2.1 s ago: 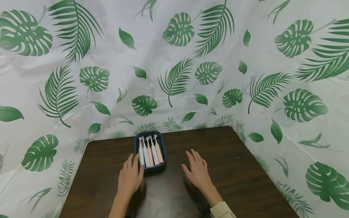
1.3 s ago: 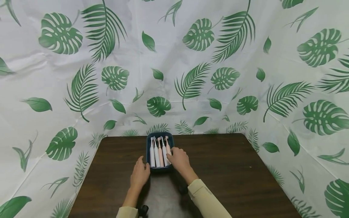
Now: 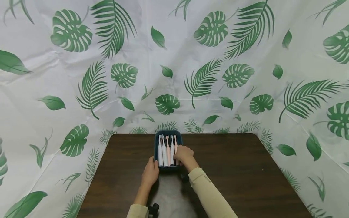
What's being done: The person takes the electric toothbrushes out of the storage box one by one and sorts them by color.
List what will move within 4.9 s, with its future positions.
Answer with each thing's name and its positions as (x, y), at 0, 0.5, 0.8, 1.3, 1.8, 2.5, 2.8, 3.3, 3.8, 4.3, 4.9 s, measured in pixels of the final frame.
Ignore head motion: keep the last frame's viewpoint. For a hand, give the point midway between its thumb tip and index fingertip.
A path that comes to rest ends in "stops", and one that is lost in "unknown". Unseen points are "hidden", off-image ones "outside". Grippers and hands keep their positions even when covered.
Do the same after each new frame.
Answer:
pink electric toothbrush: (176, 148) (174, 145) (175, 143) (181, 132) (190, 127) (193, 128) stops
right hand: (177, 157) (178, 154) (179, 153) (185, 140) (191, 134) (194, 133) (194, 134) (195, 134) (196, 139) (192, 144) (179, 146)

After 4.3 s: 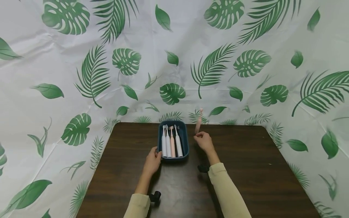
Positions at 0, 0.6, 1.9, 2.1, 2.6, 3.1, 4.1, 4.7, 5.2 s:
white electric toothbrush: (178, 142) (178, 142) (177, 138) (177, 138) (179, 134) (187, 125) (206, 119) (211, 122) (211, 122)
right hand: (197, 136) (183, 138) (179, 144) (179, 145) (180, 141) (188, 132) (207, 124) (212, 125) (212, 125)

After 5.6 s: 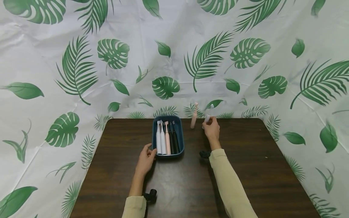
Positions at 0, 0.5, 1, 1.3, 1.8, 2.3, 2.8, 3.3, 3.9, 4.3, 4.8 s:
pink electric toothbrush: (167, 139) (167, 139) (167, 139) (167, 139) (167, 139) (167, 139) (166, 138) (168, 135) (170, 133) (179, 127) (192, 121)
right hand: (208, 121) (208, 128) (191, 131) (178, 131) (169, 134) (169, 136) (169, 135) (169, 131) (173, 127) (183, 119) (195, 117)

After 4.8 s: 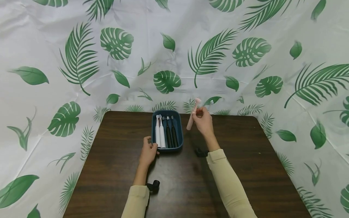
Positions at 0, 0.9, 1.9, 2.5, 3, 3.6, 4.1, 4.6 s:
right hand: (196, 112) (198, 115) (197, 119) (192, 132) (182, 130) (168, 132) (164, 136) (163, 135)

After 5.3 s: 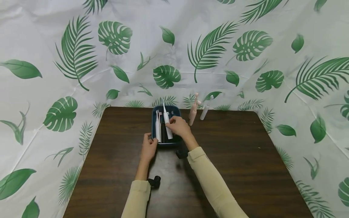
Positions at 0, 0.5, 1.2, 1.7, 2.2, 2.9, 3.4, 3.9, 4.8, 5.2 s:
white electric toothbrush: (167, 121) (178, 116) (195, 115) (205, 116) stops
right hand: (169, 124) (180, 120) (197, 120) (206, 119) (208, 118) (208, 118) (207, 117) (208, 124) (183, 127) (168, 127)

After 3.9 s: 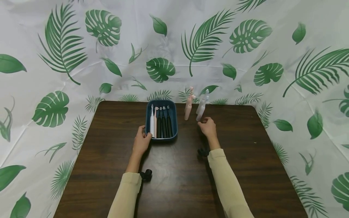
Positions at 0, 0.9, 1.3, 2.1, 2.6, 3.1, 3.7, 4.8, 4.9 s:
white electric toothbrush: (152, 122) (152, 122) (152, 122) (152, 122) (152, 120) (152, 120) (157, 113) (196, 106) (200, 106)
right hand: (204, 119) (178, 122) (162, 123) (154, 124) (153, 125) (153, 126) (158, 118) (194, 112) (198, 112)

